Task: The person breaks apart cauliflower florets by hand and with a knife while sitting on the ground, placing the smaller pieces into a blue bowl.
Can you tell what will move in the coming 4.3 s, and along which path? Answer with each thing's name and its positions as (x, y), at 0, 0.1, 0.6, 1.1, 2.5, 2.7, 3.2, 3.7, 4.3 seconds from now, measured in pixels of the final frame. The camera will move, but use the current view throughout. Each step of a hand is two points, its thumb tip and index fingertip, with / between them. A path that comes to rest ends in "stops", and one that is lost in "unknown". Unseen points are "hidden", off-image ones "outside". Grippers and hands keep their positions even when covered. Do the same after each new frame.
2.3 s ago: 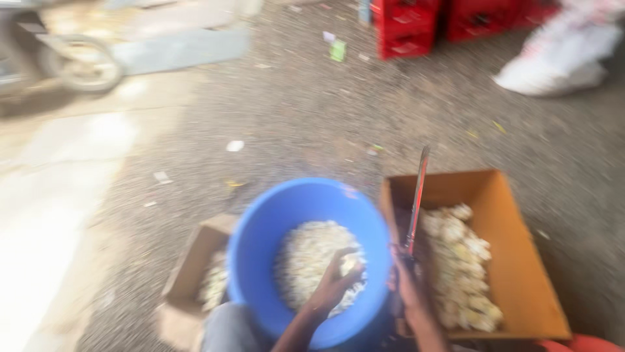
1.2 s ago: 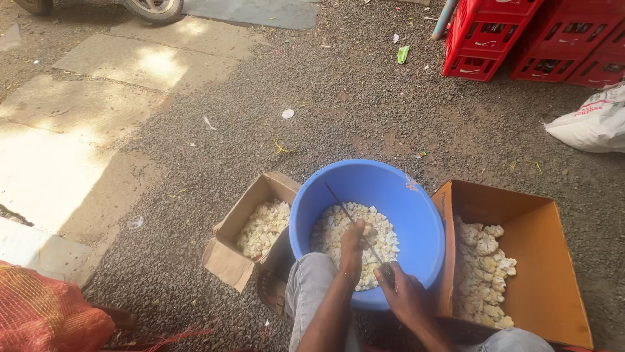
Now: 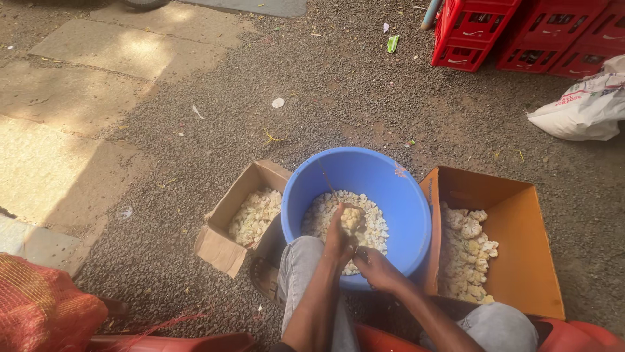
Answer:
long knife with red-streaked blade: (343, 217) (342, 207) (356, 195) (319, 121) (396, 193) (402, 188) (351, 206) (348, 197) (397, 191)
cauliflower chunk: (351, 219) (353, 214) (361, 209) (345, 203) (381, 215) (382, 218) (349, 208) (352, 210) (374, 207)
left hand: (342, 205)/(351, 207) (339, 202)/(350, 202) (347, 203)/(358, 195) (347, 201)/(341, 196) (380, 215)/(381, 205) (381, 216)/(383, 209) (334, 195)/(348, 195) (355, 198)/(361, 199) (372, 209)/(376, 198)
right hand: (354, 257)/(358, 253) (353, 255)/(355, 258) (353, 227)/(358, 220) (321, 164)/(326, 152) (383, 219)/(387, 210) (389, 222)/(394, 218) (358, 242)/(364, 253) (356, 244)/(358, 249) (380, 206)/(383, 207)

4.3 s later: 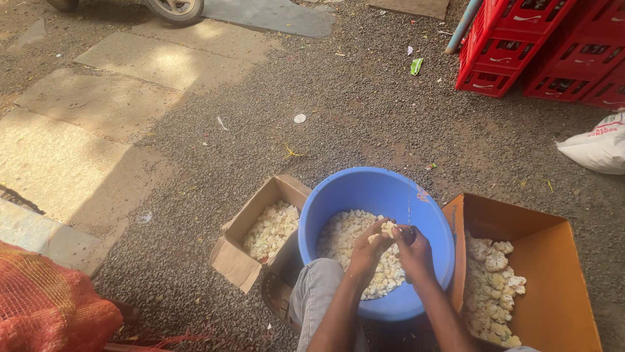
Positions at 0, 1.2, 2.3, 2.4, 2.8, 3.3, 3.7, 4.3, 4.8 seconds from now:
long knife with red-streaked blade: (409, 215) (405, 212) (387, 213) (385, 230) (374, 227) (369, 217) (432, 230) (472, 243) (496, 234)
cauliflower chunk: (385, 231) (369, 232) (376, 231) (377, 228) (377, 229) (371, 234) (360, 242) hidden hidden
left hand: (383, 233)/(388, 222) (368, 231)/(370, 221) (368, 230)/(370, 227) (369, 230)/(369, 228) (374, 230)/(379, 222) (373, 227)/(375, 226) (357, 226)/(355, 223) (418, 248)/(417, 243) (489, 264)/(483, 258)
right hand: (392, 230)/(395, 230) (395, 255)/(395, 251) (383, 258)/(385, 269) (378, 263)/(382, 274) (375, 263)/(380, 273) (371, 259)/(372, 270) (424, 263)/(424, 272) (459, 248)/(453, 252) (476, 273)/(477, 268)

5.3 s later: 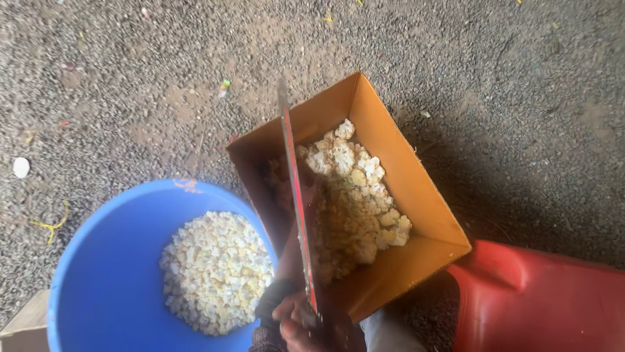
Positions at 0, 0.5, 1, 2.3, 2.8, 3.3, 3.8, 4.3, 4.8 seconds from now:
long knife with red-streaked blade: (299, 210) (304, 210) (219, 273) outside outside outside (209, 306) outside outside
large cauliflower floret: (340, 158) (317, 158) (194, 341) outside outside outside outside outside outside
left hand: (334, 178)/(329, 174) (322, 178)/(324, 174) (195, 328)/(191, 300) outside outside outside outside outside outside/(490, 344)
right hand: (290, 315)/(297, 289) (283, 306)/(282, 292) (241, 349)/(239, 346) outside outside outside outside outside outside

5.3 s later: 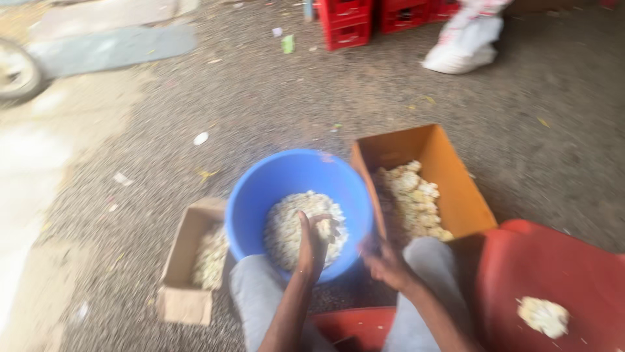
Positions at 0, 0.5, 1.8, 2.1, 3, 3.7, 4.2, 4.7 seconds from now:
long knife with red-streaked blade: (370, 225) (290, 222) (216, 155) (269, 170) (300, 220) (298, 196) (356, 163) (352, 170)
small cauliflower floret: (325, 229) (299, 226) (267, 215) (276, 209) (285, 208) (289, 209) hidden hidden
left hand: (305, 215)/(333, 217) (284, 216)/(299, 218) (262, 216)/(261, 208) (276, 211)/(275, 205) (279, 206)/(286, 197) (288, 203)/(292, 191) (310, 214)/(308, 211) (306, 204)/(304, 201)
right hand: (361, 245)/(363, 251) (316, 261)/(327, 263) (243, 197)/(253, 187) (281, 210)/(285, 201) (304, 240)/(308, 243) (309, 231)/(307, 231) (352, 196)/(348, 195) (346, 195)/(343, 195)

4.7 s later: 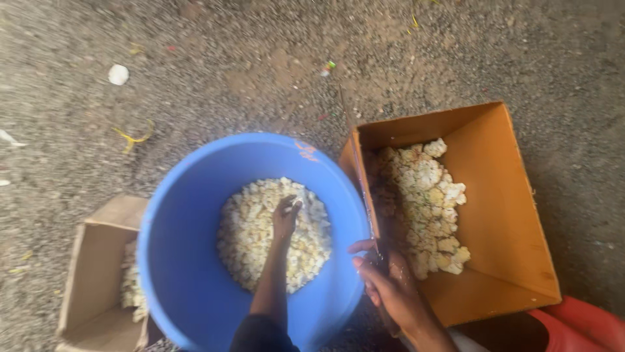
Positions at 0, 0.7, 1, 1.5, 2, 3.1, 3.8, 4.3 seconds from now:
long knife with red-streaked blade: (369, 210) (289, 321) (260, 332) (235, 319) (212, 351) outside (245, 307) (284, 303)
small cauliflower floret: (294, 203) (273, 328) outside (254, 348) (227, 342) (243, 318) (246, 325) (264, 318)
left hand: (296, 205)/(293, 197) (238, 330)/(278, 297) outside/(275, 342) (226, 343)/(255, 324) (211, 326)/(239, 294) (218, 318)/(249, 291) (244, 325)/(263, 298) (231, 319)/(267, 291)
right hand: (357, 263)/(352, 256) outside outside outside outside outside outside outside

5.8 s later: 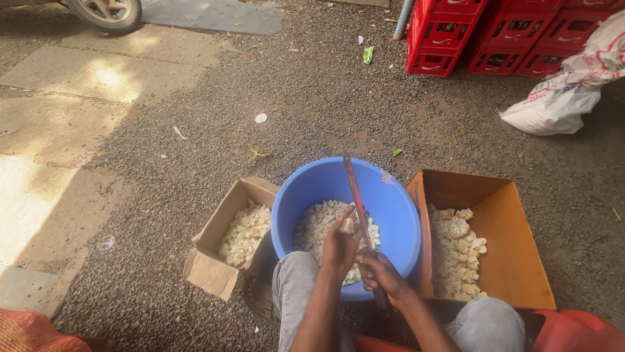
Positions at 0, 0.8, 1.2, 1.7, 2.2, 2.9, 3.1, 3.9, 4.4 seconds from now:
long knife with red-streaked blade: (363, 223) outside outside (483, 253) (385, 249) (349, 213) (351, 212) (392, 189) (412, 184)
large cauliflower floret: hidden outside outside (447, 248) (368, 240) (362, 234) (364, 236) (375, 238) (361, 234)
left hand: (342, 217)/(354, 208) (528, 343)/(531, 326) outside (448, 245)/(451, 235) (352, 223)/(369, 221) (347, 216)/(362, 215) (350, 216)/(365, 214) (366, 223)/(373, 224) (356, 217)/(366, 220)
right hand: (358, 258)/(363, 262) outside outside (480, 292)/(461, 277) (392, 267)/(383, 270) (368, 258)/(374, 262) (367, 262)/(376, 263) (386, 233)/(390, 237) (395, 224)/(395, 215)

